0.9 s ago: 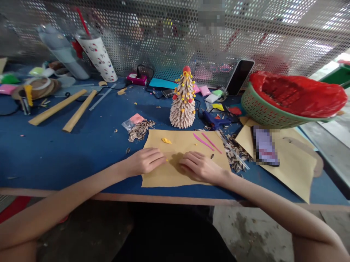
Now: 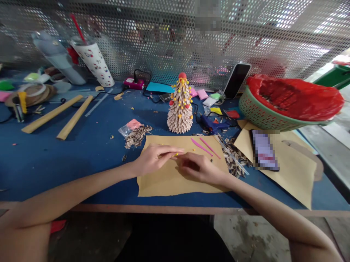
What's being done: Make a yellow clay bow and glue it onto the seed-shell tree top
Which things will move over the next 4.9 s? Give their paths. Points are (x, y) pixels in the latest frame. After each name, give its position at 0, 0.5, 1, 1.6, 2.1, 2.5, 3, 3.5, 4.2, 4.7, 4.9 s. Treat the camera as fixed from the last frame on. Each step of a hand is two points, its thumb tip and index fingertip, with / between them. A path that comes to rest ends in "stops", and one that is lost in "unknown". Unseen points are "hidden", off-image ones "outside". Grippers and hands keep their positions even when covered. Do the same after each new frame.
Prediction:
yellow clay lump: (177, 154) hidden hidden (184, 143) (181, 144) (184, 143) (189, 148) (192, 148) (185, 154) (183, 155) (179, 154)
left hand: (175, 153)/(184, 151) (187, 155)/(202, 145) (182, 159)/(194, 153) (179, 150)/(188, 148) (185, 148)/(186, 146) (187, 139)/(186, 135) (189, 142)/(193, 141) (188, 148)/(191, 150) (181, 159)/(184, 152) (178, 158)/(182, 158) (180, 160)/(183, 151)
right hand: (181, 168)/(176, 161) (191, 150)/(183, 149) (190, 139)/(173, 148) (195, 137)/(186, 140) (187, 142)/(182, 140) (183, 147)/(186, 137) (188, 150)/(186, 145) (192, 151)/(189, 146) (186, 158)/(181, 153) (184, 159)/(182, 152) (185, 158)/(183, 155)

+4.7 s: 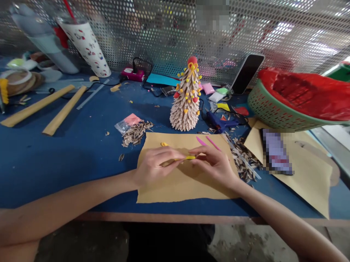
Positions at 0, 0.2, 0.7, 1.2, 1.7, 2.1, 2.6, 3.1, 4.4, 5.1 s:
yellow clay lump: (190, 157) (184, 156) (187, 158) (190, 156) (186, 156) (189, 158) (188, 159) hidden hidden (182, 175)
left hand: (183, 160)/(189, 160) (186, 162)/(189, 152) (183, 159)/(187, 159) (183, 159)/(187, 156) (183, 159)/(187, 154) (184, 160)/(188, 158) (184, 163)/(193, 162) (186, 166)/(191, 166) (185, 182)/(175, 177) (186, 179)/(185, 178)
right hand: (191, 161)/(187, 153) (191, 160)/(188, 156) (190, 161)/(188, 158) (191, 159)/(188, 153) (193, 159)/(191, 155) (188, 171)/(187, 155) (192, 159)/(189, 155) (186, 175)/(182, 154) (206, 149)/(203, 147) (202, 151)/(201, 151)

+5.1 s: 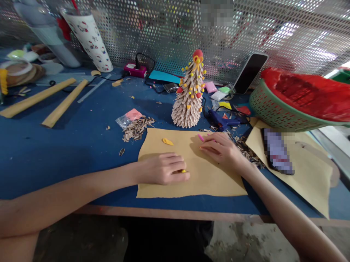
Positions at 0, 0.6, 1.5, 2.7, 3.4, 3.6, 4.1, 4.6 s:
yellow clay lump: (183, 171) (184, 172) (186, 172) (186, 160) (182, 159) (181, 157) (180, 157) (180, 163)
left hand: (187, 175)/(186, 174) (186, 172)/(189, 173) (186, 172)/(187, 171) (188, 164)/(188, 160) (193, 164)/(189, 168) (192, 161)/(189, 164) (191, 161)/(189, 165) (190, 170)/(184, 172)
right hand: (203, 148)/(202, 148) (181, 137)/(180, 139) (188, 143)/(182, 143) (195, 164)/(190, 160) (194, 167)/(191, 167) (194, 164)/(191, 160) (195, 161)/(192, 160) (205, 144)/(203, 145)

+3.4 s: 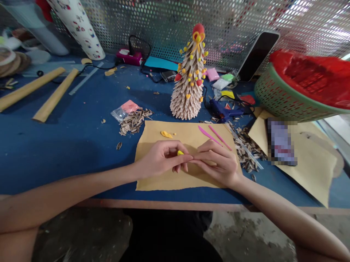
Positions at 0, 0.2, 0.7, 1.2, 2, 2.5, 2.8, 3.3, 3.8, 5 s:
tiny yellow clay ball: hidden hidden hidden hidden (197, 137) (199, 139) (201, 141) (202, 140) (201, 138) (186, 145)
left hand: (193, 158)/(188, 161) (191, 154)/(188, 158) (190, 154)/(188, 159) (189, 164)/(183, 165) (186, 160)/(189, 158) (185, 160)/(188, 158) (186, 159)/(188, 160) (185, 159)/(187, 159) (186, 154)/(188, 156) (179, 157)/(183, 156)
right hand: (194, 160)/(190, 160) (194, 158)/(190, 154) (195, 155)/(192, 154) (205, 136)/(203, 138) (197, 143)/(195, 135) (201, 137)/(196, 134) (203, 136)/(200, 141) (198, 142)/(201, 140) (199, 140)/(200, 139) (194, 148)/(186, 147)

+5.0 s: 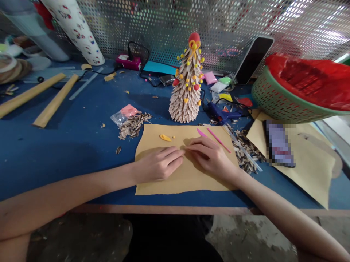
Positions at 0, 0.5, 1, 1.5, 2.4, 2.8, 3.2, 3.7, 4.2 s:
tiny yellow clay ball: (185, 148) (189, 145) hidden hidden hidden hidden (195, 153) (193, 151) hidden
right hand: (193, 151)/(185, 150) (197, 153)/(186, 144) (198, 166)/(187, 151) (201, 164)/(187, 152) (201, 167)/(190, 156) (199, 161)/(191, 154) (201, 154)/(196, 152) (197, 156)/(192, 153) (199, 152)/(193, 150)

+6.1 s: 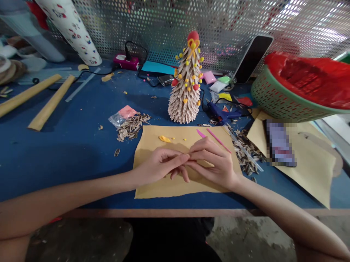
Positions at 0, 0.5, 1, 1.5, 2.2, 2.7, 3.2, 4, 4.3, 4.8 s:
yellow clay lump: (177, 153) (181, 151) (178, 152) (178, 155) (176, 161) hidden hidden hidden hidden hidden
tiny yellow clay ball: hidden hidden hidden (186, 153) (192, 151) (193, 157) hidden hidden hidden (192, 153)
left hand: (194, 156)/(193, 172) (187, 152)/(185, 158) (186, 154)/(185, 158) (184, 157)/(185, 161) (184, 165)/(180, 162) (180, 159)/(181, 160) (176, 158)/(183, 159) (177, 159)/(184, 157) stops
right hand: (188, 162)/(185, 162) (190, 155)/(187, 152) (190, 155)/(186, 153) (192, 151)/(189, 152) (197, 152)/(194, 152) (195, 157)/(196, 158) (196, 155)/(188, 154) (200, 168)/(189, 158) (199, 171)/(189, 156) (201, 171)/(192, 157)

